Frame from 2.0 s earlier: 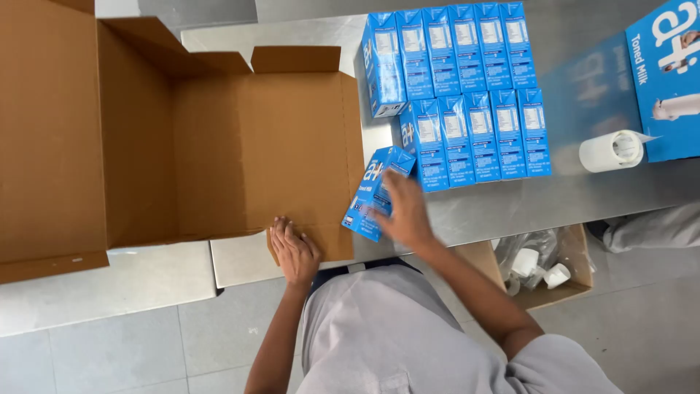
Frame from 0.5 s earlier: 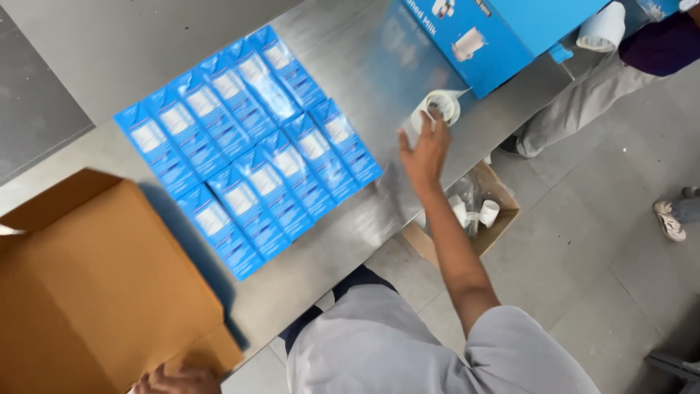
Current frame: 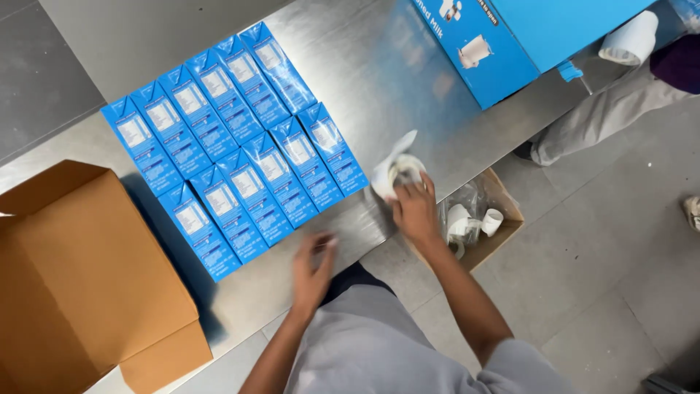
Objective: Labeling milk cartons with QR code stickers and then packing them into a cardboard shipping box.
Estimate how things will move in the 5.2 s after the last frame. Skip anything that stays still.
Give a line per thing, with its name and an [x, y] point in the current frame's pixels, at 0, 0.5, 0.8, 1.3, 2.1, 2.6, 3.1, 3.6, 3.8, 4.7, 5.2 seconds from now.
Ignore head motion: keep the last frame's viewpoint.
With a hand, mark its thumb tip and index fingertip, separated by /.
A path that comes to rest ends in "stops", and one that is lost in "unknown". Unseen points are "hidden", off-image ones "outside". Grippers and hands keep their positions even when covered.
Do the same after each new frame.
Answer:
white roll of QR stickers: [399, 177] [382, 250] [399, 230] [401, 208] [379, 200] [380, 201] [402, 191] stops
white QR code sticker: hidden hidden [363, 157] [343, 127] [356, 138] [359, 151] [339, 148] [213, 248] [196, 259] [171, 268] [178, 267]
white QR code sticker: hidden hidden [363, 180] [348, 150] hidden hidden hidden hidden hidden hidden hidden
white QR code sticker: hidden hidden [365, 199] [352, 168] hidden hidden hidden hidden hidden hidden hidden
left hand: [328, 244]/[327, 234] [385, 218]/[377, 218] [351, 165]/[352, 173] [331, 138]/[339, 144] [354, 166]/[352, 161] [358, 171]/[359, 160] [318, 176]/[326, 180] [201, 270]/[208, 265] [185, 282]/[194, 279] [155, 302]/[179, 286] [168, 314]/[182, 299]
right hand: [393, 196]/[397, 189] [398, 268]/[392, 268] [383, 248]/[392, 246] [371, 222]/[393, 212] [358, 165]/[356, 154] [368, 161]/[366, 156] [339, 179]/[340, 175] [230, 223]/[228, 231] [201, 241]/[204, 237] [153, 259]/[165, 231] [195, 299]/[181, 242]

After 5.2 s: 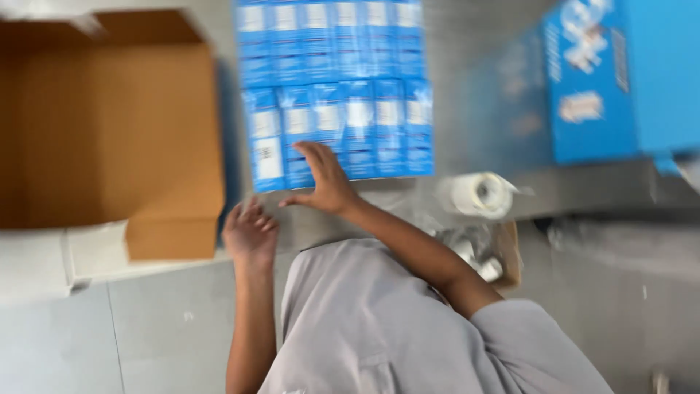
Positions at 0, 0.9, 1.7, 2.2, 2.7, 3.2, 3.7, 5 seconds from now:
white QR code sticker: hidden [534, 183] [517, 157] [513, 159] [562, 160] [398, 151] [311, 164] [301, 165]
left hand: [237, 204]/[252, 197] [523, 186]/[524, 154] [509, 162]/[508, 156] [507, 165]/[509, 159] [495, 156]/[490, 134] [388, 157]/[390, 159] [285, 183]/[307, 184] [280, 200]/[295, 193]
right hand: [285, 200]/[298, 143] [540, 185]/[547, 180] [519, 161]/[523, 155] [517, 164]/[520, 161] [573, 172]/[569, 170] [413, 179]/[415, 172] [318, 148]/[323, 146] [321, 193]/[341, 141]

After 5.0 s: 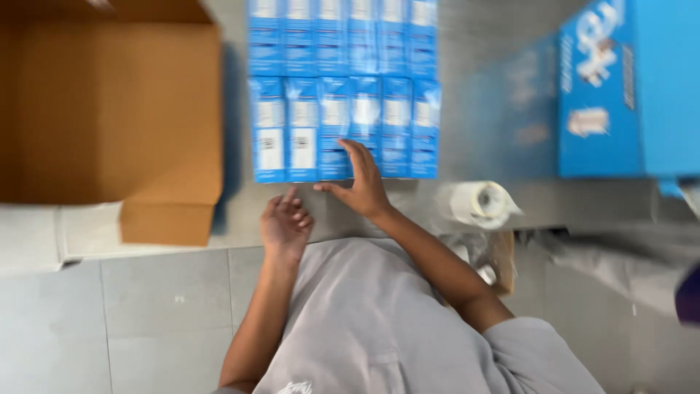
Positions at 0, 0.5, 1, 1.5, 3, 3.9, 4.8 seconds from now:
white roll of QR stickers: [478, 205] [478, 205] [471, 209] [476, 205] [464, 203] [475, 194] [475, 194]
white QR code sticker: hidden hidden [533, 181] [522, 176] [543, 180] [371, 152] [320, 150]
left hand: [278, 195]/[294, 189] [388, 177]/[395, 179] [516, 189]/[521, 171] [499, 169]/[497, 165] [496, 160]/[494, 152] [360, 160]/[360, 168] [305, 175]/[327, 170]
right hand: [319, 192]/[343, 140] [524, 218]/[546, 193] [560, 182]/[577, 168] [543, 175]/[553, 171] [551, 190]/[548, 187] [397, 148]/[389, 149] [331, 135]/[335, 133]

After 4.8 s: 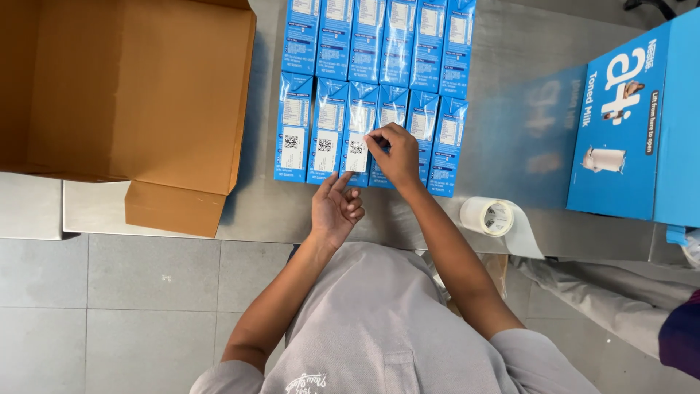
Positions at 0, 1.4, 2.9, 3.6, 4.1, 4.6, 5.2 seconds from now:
white roll of QR stickers: [487, 216] [487, 216] [496, 223] [494, 219] [505, 223] stops
white QR code sticker: [357, 152] [373, 160] stops
white QR code sticker: hidden hidden [531, 198] [556, 215] [510, 193] [421, 170] [398, 162]
left hand: [334, 174]/[355, 172] [431, 203]/[441, 204] [527, 197]/[533, 194] [519, 187]/[524, 181] [505, 197]/[491, 204] [415, 184]/[415, 189] [376, 180]/[394, 183]
right hand: [365, 138]/[370, 137] [530, 247]/[552, 230] [545, 201]/[550, 195] [573, 226]/[569, 224] [506, 218]/[515, 215] [442, 164]/[439, 164] [405, 148]/[410, 146]

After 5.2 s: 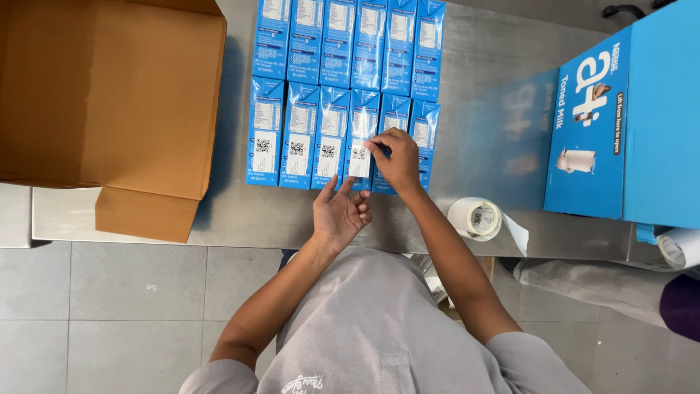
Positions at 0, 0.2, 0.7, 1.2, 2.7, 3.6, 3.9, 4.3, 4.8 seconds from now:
white roll of QR stickers: [475, 218] [475, 218] [475, 218] [475, 218] [489, 217] stops
white QR code sticker: [359, 159] [359, 158] [360, 156] [374, 161] stops
white QR code sticker: hidden hidden hidden hidden [527, 189] [523, 193] [579, 211] [474, 175] [416, 174]
left hand: [335, 176]/[354, 179] [335, 175]/[357, 176] [334, 173]/[356, 176] [351, 202]/[364, 204] [505, 191]/[503, 186] [500, 190]/[504, 185] [525, 195]/[523, 177] [456, 181]/[450, 187] [401, 192]/[397, 197]
right hand: [365, 144]/[370, 141] [364, 144]/[372, 137] [352, 151]/[380, 120] [443, 209]/[469, 188] [520, 194]/[527, 188] [527, 199]/[528, 194] [561, 222]/[560, 220] [469, 206]/[475, 198] [420, 162]/[423, 159]

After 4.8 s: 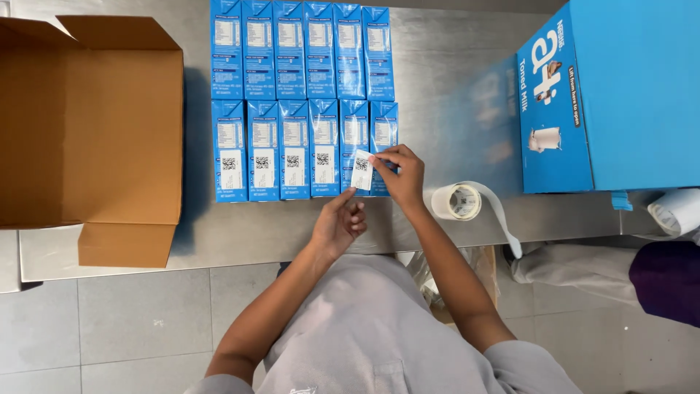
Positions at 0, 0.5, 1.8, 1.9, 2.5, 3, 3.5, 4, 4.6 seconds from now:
white roll of QR stickers: [456, 201] [456, 201] [459, 203] [467, 203] [467, 209] stops
white QR code sticker: hidden hidden hidden hidden [486, 180] [483, 184] [486, 185] [482, 182] [544, 203]
left hand: [354, 191]/[354, 196] [353, 186]/[354, 191] [467, 196]/[468, 185] [476, 197]/[480, 180] [480, 182]/[481, 178] [470, 185]/[480, 185] [472, 182]/[481, 177] [468, 183]/[479, 181] [475, 171]/[473, 159]
right hand: [371, 159]/[375, 155] [361, 155]/[369, 150] [497, 199]/[500, 192] [509, 200]/[510, 197] [493, 185]/[497, 179] [490, 187]/[491, 183] [494, 190]/[499, 185] [484, 186]/[483, 180] [543, 210]/[543, 207]

